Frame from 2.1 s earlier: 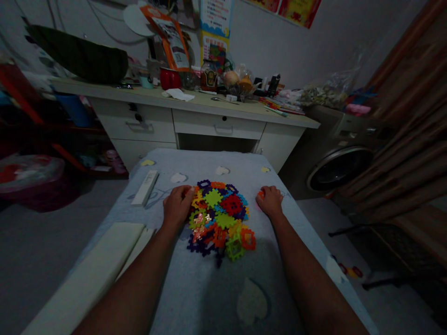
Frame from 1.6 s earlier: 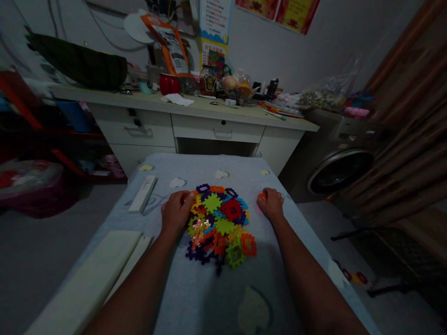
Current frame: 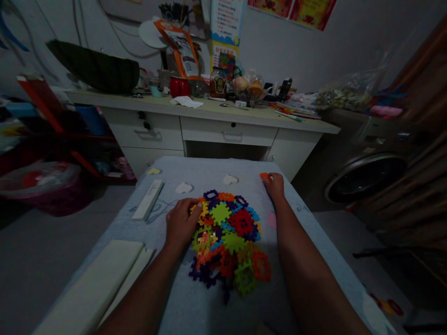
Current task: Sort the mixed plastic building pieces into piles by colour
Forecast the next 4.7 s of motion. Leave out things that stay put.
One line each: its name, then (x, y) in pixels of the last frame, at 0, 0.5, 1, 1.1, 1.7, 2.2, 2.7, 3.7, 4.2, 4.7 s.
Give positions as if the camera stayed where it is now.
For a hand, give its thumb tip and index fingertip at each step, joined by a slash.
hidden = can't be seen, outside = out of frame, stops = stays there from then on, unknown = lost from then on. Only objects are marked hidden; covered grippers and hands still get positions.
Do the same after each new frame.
orange plastic building piece: (226, 197) (226, 197) (226, 197) (226, 197) (230, 191) (273, 178) (269, 179) stops
purple square frame piece: (241, 201) (241, 201) (241, 201) (241, 201) (241, 201) (241, 201) (241, 201) (245, 199) (239, 183) (230, 178)
left hand: (199, 204)/(199, 205) (199, 204)/(199, 205) (199, 204)/(199, 205) (199, 204)/(199, 205) (200, 204)/(200, 205) (200, 205)/(200, 205) (195, 202)/(196, 203) (188, 200)/(190, 200) (190, 201)/(193, 200) (191, 201)/(194, 201)
right hand: (265, 179)/(266, 176) (263, 184)/(260, 180) (260, 182)/(260, 177) (253, 182)/(250, 179) (234, 196)/(232, 189) (271, 181)/(273, 179) (271, 181)/(268, 179) (246, 202)/(246, 199) (239, 182)/(246, 181) (235, 181)/(237, 176)

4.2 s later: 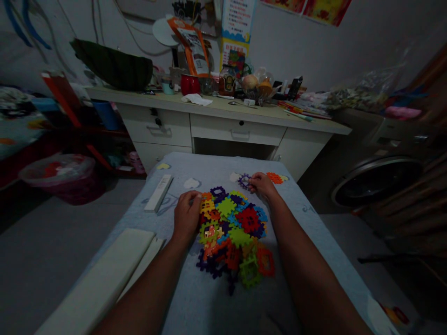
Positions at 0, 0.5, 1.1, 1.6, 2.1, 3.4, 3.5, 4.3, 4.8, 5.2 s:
purple square frame piece: (246, 181) (237, 176) (236, 175) (235, 175) (235, 175) hidden hidden hidden hidden hidden
purple gear piece: hidden hidden hidden hidden (227, 195) (227, 184) (235, 174) stops
left hand: (199, 196)/(201, 196) (200, 196)/(202, 196) (204, 198)/(205, 200) (206, 199)/(207, 201) (203, 197)/(207, 198) (205, 197)/(208, 199) (206, 198)/(208, 200) (206, 200)/(208, 199) stops
right hand: (245, 180)/(253, 179) (242, 179)/(243, 174) (242, 186)/(235, 182) (228, 190)/(225, 190) (228, 201)/(222, 199) (233, 189)/(233, 183) (239, 180)/(240, 176) (247, 182)/(241, 179) (223, 191)/(217, 184) (222, 193)/(218, 185)

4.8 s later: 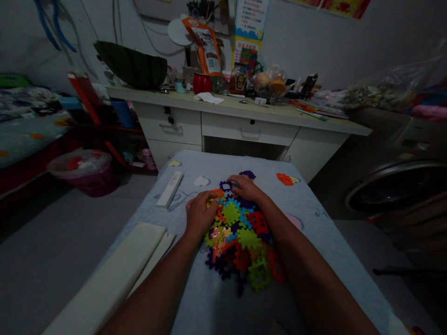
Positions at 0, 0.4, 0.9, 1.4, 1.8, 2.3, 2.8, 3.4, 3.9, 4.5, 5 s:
purple square frame piece: (226, 186) (228, 188) (240, 179) (258, 169) (250, 175) stops
orange plastic building piece: (218, 193) (218, 193) (218, 193) (218, 193) (218, 193) (218, 193) (220, 192) (252, 165) (286, 176) stops
left hand: (216, 200)/(217, 197) (216, 201)/(217, 199) (216, 201)/(217, 200) (215, 199)/(216, 198) (207, 200)/(210, 190) (209, 202)/(212, 190) (209, 204)/(214, 187) (213, 199)/(217, 194) stops
right hand: (233, 190)/(226, 183) (231, 193)/(227, 184) (244, 180)/(244, 175) (263, 174)/(263, 172) (258, 181)/(253, 180) (229, 187)/(225, 185) (222, 198)/(218, 189) (254, 172)/(255, 166) (286, 179)/(289, 176) (270, 178)/(270, 176) (251, 192)/(246, 194)

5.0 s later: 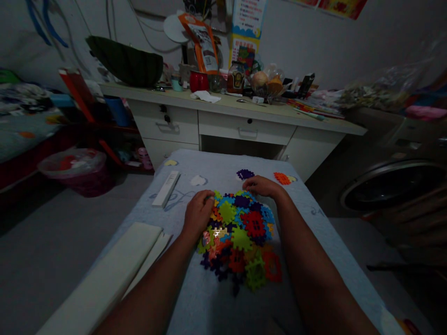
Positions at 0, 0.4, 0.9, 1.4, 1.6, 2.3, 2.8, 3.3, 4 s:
purple gear piece: (242, 201) (242, 201) (241, 199) (249, 180) (253, 172) (242, 173) stops
right hand: (248, 191)/(243, 193) (250, 193)/(246, 192) (240, 207)/(236, 196) (252, 178)/(251, 174) (257, 171)/(260, 169) (247, 177)/(247, 171) (243, 190)/(243, 192) (248, 193)/(246, 192) (252, 203)/(254, 201)

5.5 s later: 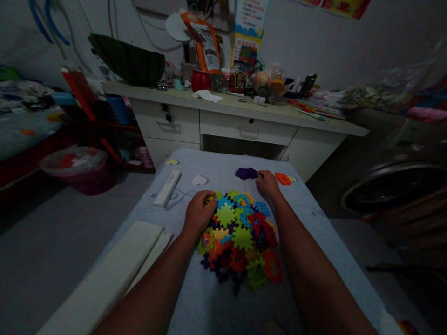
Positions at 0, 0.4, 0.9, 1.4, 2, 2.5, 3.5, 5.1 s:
orange plastic building piece: hidden hidden hidden hidden hidden hidden (241, 197) (286, 179)
left hand: (215, 200)/(216, 196) (215, 200)/(215, 196) (215, 200)/(216, 196) (215, 200)/(215, 196) (215, 198)/(215, 196) (213, 199)/(214, 195) (213, 197)/(213, 196) (209, 192)/(212, 194)
right hand: (259, 179)/(255, 176) (249, 194)/(247, 194) (249, 194)/(246, 193) (236, 193)/(235, 195) (245, 192)/(247, 193) (253, 196)/(252, 197) (241, 191)/(240, 191) (285, 179)/(282, 174)

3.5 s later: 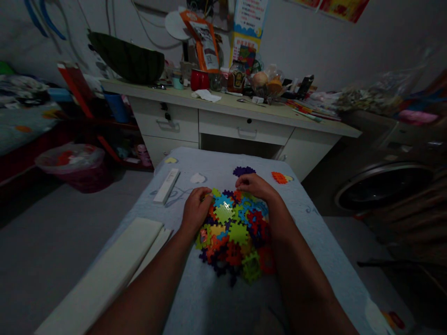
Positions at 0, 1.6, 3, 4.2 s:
orange plastic building piece: (238, 195) (282, 178) stops
orange plastic building piece: hidden hidden (218, 206) (287, 177)
left hand: (211, 195)/(212, 194) (207, 190)/(210, 191) (191, 183)/(199, 187) (198, 185)/(203, 188)
right hand: (239, 189)/(238, 189) (281, 178)/(279, 173) (226, 199)/(223, 198) (287, 178)/(284, 175)

